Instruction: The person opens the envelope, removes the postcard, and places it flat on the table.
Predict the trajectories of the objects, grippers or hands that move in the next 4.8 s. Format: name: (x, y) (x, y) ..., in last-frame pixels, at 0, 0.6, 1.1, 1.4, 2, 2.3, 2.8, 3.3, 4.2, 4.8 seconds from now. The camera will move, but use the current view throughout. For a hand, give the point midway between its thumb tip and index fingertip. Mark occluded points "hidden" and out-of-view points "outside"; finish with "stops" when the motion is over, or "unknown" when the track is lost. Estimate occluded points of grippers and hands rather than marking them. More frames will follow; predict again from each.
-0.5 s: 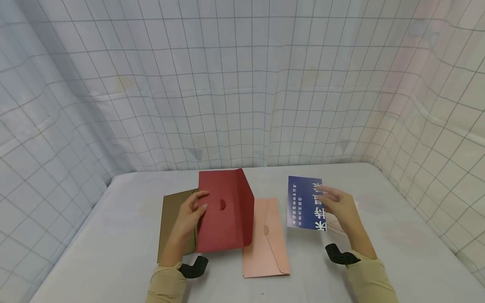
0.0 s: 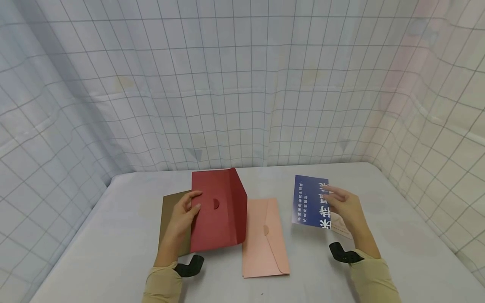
red envelope: (217, 209) (208, 208) (199, 207) (195, 208) (189, 211) (188, 212) (187, 213) (187, 216) (187, 220) (187, 220)
blue postcard with large white characters: (311, 202) (323, 201) (329, 202) (331, 203) (334, 206) (336, 207) (337, 209) (338, 210) (338, 214) (338, 215)
left hand: (193, 198) (184, 197) (175, 197) (170, 199) (163, 202) (162, 204) (162, 205) (162, 207) (163, 213) (158, 213)
right hand: (317, 191) (329, 190) (336, 192) (338, 194) (340, 198) (341, 199) (344, 202) (345, 204) (348, 205) (353, 207)

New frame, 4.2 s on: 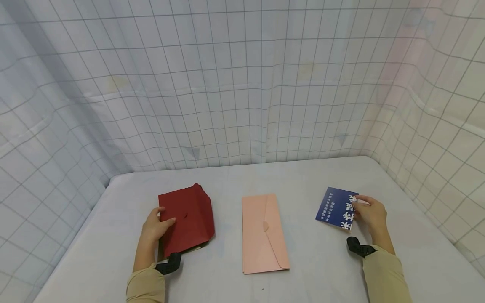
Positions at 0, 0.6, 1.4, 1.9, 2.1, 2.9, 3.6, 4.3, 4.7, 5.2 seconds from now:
left hand: (161, 213) (157, 213) (156, 212) (158, 209) (159, 206) (179, 203) (193, 203) (208, 206) (222, 210) (229, 213)
right hand: (347, 200) (352, 202) (357, 202) (356, 200) (353, 199) (340, 193) (328, 193) (308, 196) (304, 197) (298, 198)

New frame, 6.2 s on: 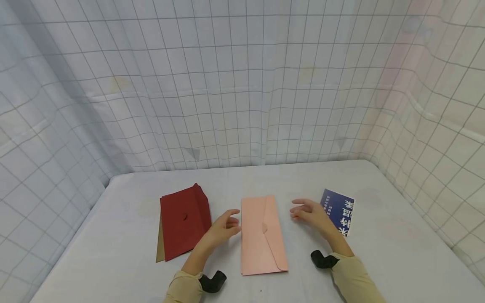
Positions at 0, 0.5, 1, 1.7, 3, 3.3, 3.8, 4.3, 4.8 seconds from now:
pink envelope: (264, 234) (264, 234) (264, 234) (262, 234) (261, 232) (261, 232) (261, 226) stops
right hand: (286, 207) (275, 213) (273, 215) (267, 219) (265, 216) (265, 215) (263, 213) (260, 214) (258, 214)

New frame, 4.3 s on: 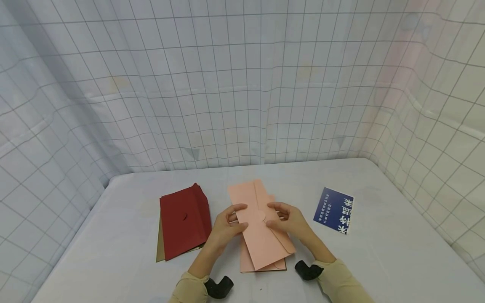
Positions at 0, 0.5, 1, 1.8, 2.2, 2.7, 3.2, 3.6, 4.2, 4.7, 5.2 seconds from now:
pink envelope: (260, 223) (259, 222) (259, 222) (259, 221) (257, 220) (256, 217) stops
left hand: (240, 215) (240, 214) (241, 214) (239, 213) (237, 212) (235, 210) (232, 207) stops
right hand: (259, 213) (257, 213) (258, 214) (260, 210) (262, 203) (267, 196) (275, 193) (274, 194) (274, 196) (270, 198) (268, 198)

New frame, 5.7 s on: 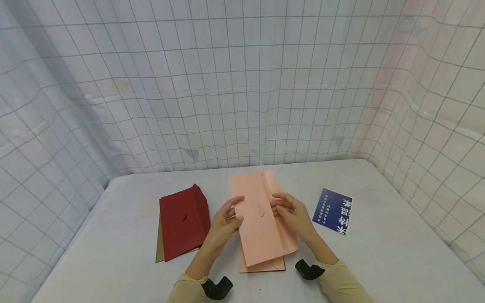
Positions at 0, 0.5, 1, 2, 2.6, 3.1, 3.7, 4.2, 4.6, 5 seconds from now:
right hand: (266, 201) (263, 204) (261, 209) (262, 211) (262, 211) stops

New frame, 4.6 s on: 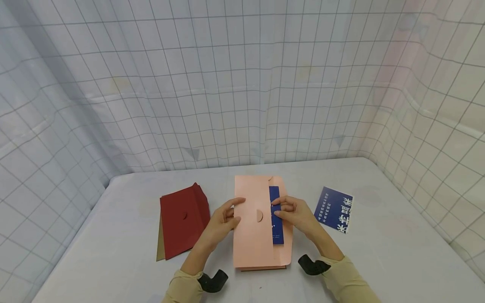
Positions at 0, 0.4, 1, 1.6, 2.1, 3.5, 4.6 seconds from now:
pink envelope: (258, 221) (258, 220) (258, 220) (255, 219) (253, 217) (250, 215) (250, 215)
left hand: (235, 209) (235, 209) (234, 208) (232, 207) (230, 205) (227, 204) (226, 203)

